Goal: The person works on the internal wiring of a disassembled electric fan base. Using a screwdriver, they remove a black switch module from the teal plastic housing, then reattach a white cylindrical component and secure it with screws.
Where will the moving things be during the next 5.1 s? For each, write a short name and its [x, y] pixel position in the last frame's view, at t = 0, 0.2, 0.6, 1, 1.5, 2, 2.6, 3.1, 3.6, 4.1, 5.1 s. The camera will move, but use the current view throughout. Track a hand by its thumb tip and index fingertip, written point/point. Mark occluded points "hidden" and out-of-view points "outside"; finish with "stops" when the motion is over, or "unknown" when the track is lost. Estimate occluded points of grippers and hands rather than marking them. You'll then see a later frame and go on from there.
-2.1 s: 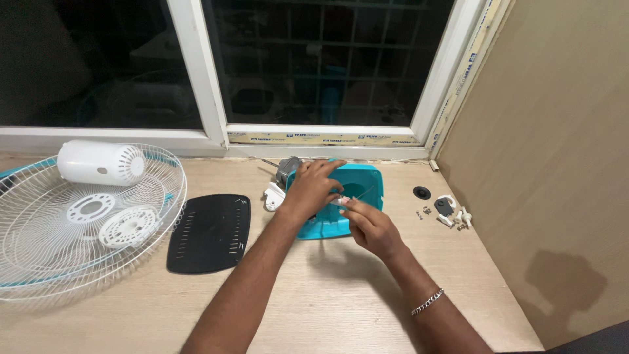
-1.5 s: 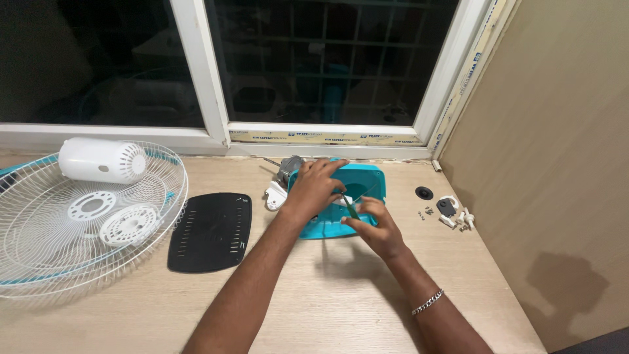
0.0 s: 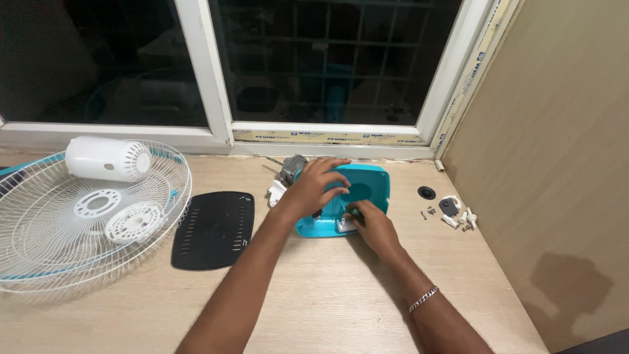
teal plastic fan base: [344, 200] [341, 203] [341, 203] [341, 203] [341, 203] [341, 203] [342, 193] [342, 186] [344, 190] [342, 190] [339, 186]
green screwdriver: [355, 212] [357, 215] [333, 227] [299, 244] [323, 235] [363, 225] [354, 231] [348, 240] [383, 220] [390, 218] [402, 215]
white cylindrical capacitor: [346, 225] [346, 225] [346, 225] [346, 225] [343, 228] [341, 229] [340, 232] [331, 245] [333, 240] [329, 243] [329, 243]
left hand: [346, 194]/[345, 190] [320, 187]/[318, 181] [250, 223]/[248, 216] [236, 245]/[237, 239] [234, 237]/[235, 230] [292, 221]/[273, 193] [307, 210]/[296, 205] [324, 203]/[310, 195] [350, 246]/[340, 222] [310, 162]/[302, 158] [304, 158]/[297, 156]
right hand: [350, 218]/[349, 206] [349, 218]/[351, 209] [317, 227]/[321, 222] [283, 247]/[287, 243] [308, 237]/[310, 232] [350, 238]/[353, 221] [345, 240]/[343, 226] [335, 252]/[335, 235] [371, 217]/[371, 214] [362, 201]/[353, 192] [396, 216]/[398, 206]

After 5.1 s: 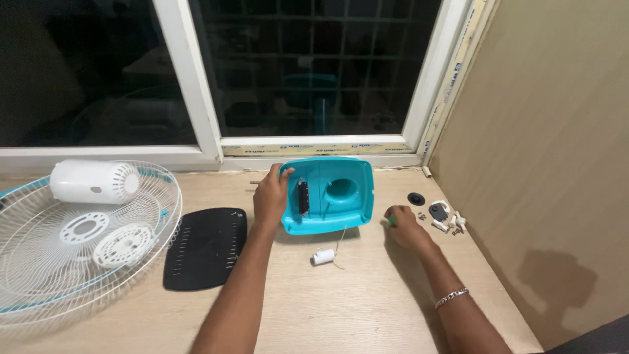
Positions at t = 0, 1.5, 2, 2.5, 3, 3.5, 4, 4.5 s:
teal plastic fan base: [327, 195] [327, 190] [326, 189] [327, 198] [327, 207] [333, 207] [334, 207] [325, 197]
green screwdriver: [392, 220] [380, 233] stops
left hand: [291, 169]/[285, 168] [288, 167]/[283, 163] [291, 166]/[284, 164] [291, 172]/[283, 168] [290, 185]/[283, 180] [298, 185]/[290, 179] [300, 184]/[297, 175] [290, 182]/[285, 174]
right hand: [386, 222]/[387, 211] [338, 192]/[334, 194] [340, 189]/[332, 189] [342, 202]/[331, 199] [338, 205]/[338, 203] [347, 206]/[340, 203] [346, 210]/[341, 206] [358, 200]/[355, 200]

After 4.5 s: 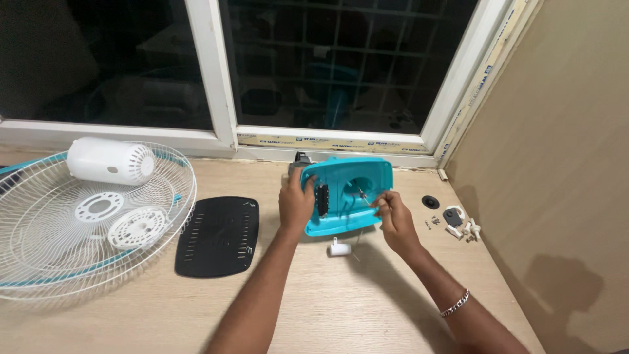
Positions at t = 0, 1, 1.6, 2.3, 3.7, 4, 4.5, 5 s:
left hand: [313, 177]/[308, 169] [345, 224]/[345, 213] [352, 213]/[348, 203] [320, 188]/[302, 171] [300, 197]/[296, 186] [309, 206]/[302, 186] [310, 207]/[304, 190] [308, 205]/[305, 191]
right hand: [381, 201]/[377, 201] [363, 223]/[356, 203] [380, 210]/[373, 200] [364, 204]/[365, 193] [312, 206]/[333, 191] [314, 203]/[332, 197] [316, 202]/[333, 196] [304, 210]/[318, 198]

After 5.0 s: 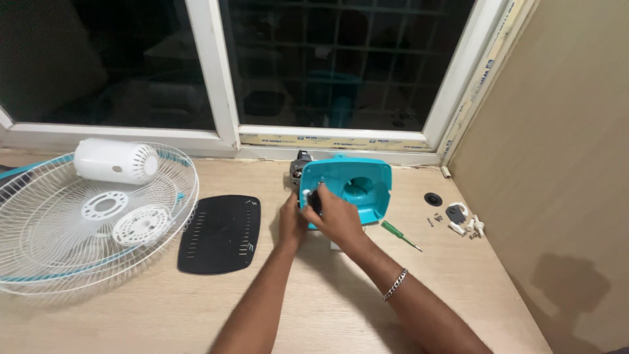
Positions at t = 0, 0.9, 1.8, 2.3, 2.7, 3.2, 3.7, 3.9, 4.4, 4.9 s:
black switch module: [314, 203] [368, 207] [365, 213] [365, 213] [368, 209] [356, 215] [353, 211] [345, 202] [346, 203] [340, 205]
left hand: [311, 203]/[307, 189] [356, 239]/[355, 212] [353, 235]/[356, 223] [351, 231]/[354, 221] [349, 220]/[348, 206] [335, 210]/[320, 190] [331, 204]/[312, 206] [321, 200]/[303, 204] [323, 198]/[308, 197] [342, 206]/[332, 186]
right hand: [306, 207]/[320, 196] [364, 208]/[378, 189] [361, 213]/[373, 202] [362, 212]/[368, 204] [369, 206]/[373, 207] [354, 220]/[358, 206] [353, 213]/[355, 207] [372, 204]/[368, 200] [366, 209]/[362, 204] [362, 215]/[369, 214]

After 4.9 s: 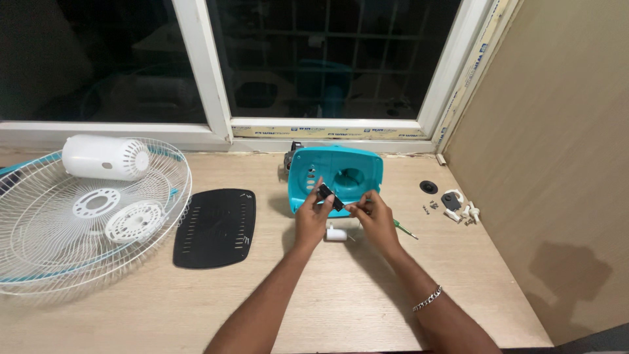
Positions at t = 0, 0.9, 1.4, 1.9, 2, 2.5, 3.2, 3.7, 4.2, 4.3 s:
green screwdriver: [401, 227] [401, 227] [401, 227] [393, 221] [392, 221] [371, 201] [349, 222] [357, 220] [346, 224] [348, 221]
white cylindrical capacitor: [336, 235] [336, 235] [337, 234] [333, 215] [331, 212] [338, 222] [337, 224] [341, 222] [339, 228] [339, 227]
black switch module: [330, 197] [395, 195] [444, 228] stops
left hand: [332, 197]/[323, 178] [344, 228]/[341, 208] [345, 244]/[345, 229] [341, 224]/[336, 210] [339, 223]/[333, 207] [345, 230]/[340, 218] [337, 226]/[340, 225] [334, 214]/[334, 214] stops
right hand: [353, 206]/[360, 204] [389, 206]/[396, 188] [441, 237]/[449, 223] [394, 226]/[405, 214] [390, 227]/[397, 217] [367, 211]/[365, 211] [343, 229]/[346, 221] [339, 228]/[344, 215] [344, 233]/[345, 219] [344, 231]/[346, 217]

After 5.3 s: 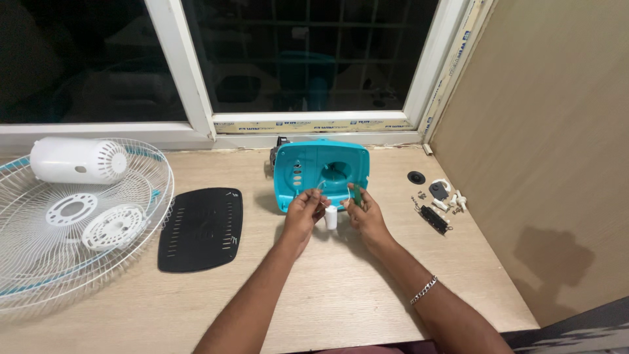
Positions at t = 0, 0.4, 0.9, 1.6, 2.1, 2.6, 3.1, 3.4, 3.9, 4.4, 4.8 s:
green screwdriver: [356, 197] [353, 206] [348, 210] [361, 199] [384, 199] [348, 204] [351, 206] [348, 206] [349, 206] hidden hidden
white cylindrical capacitor: [331, 218] [312, 227] [327, 221] hidden hidden hidden hidden hidden hidden hidden hidden
left hand: [316, 193]/[321, 195] [317, 193]/[317, 194] [338, 222]/[339, 201] [334, 228]/[334, 223] [339, 232]/[339, 231] [337, 231]/[335, 227] [331, 230]/[334, 226] [331, 228]/[336, 226] [334, 229]/[337, 227] [328, 226]/[328, 224] [322, 226]/[327, 224]
right hand: [346, 202]/[349, 186] [341, 207]/[340, 206] [343, 217]/[345, 212] [358, 198]/[355, 200] [400, 186]/[385, 196] [364, 182]/[350, 193] [355, 189]/[356, 209] [351, 191]/[352, 210] [353, 190]/[354, 209] [329, 207]/[332, 225] [321, 215]/[319, 227]

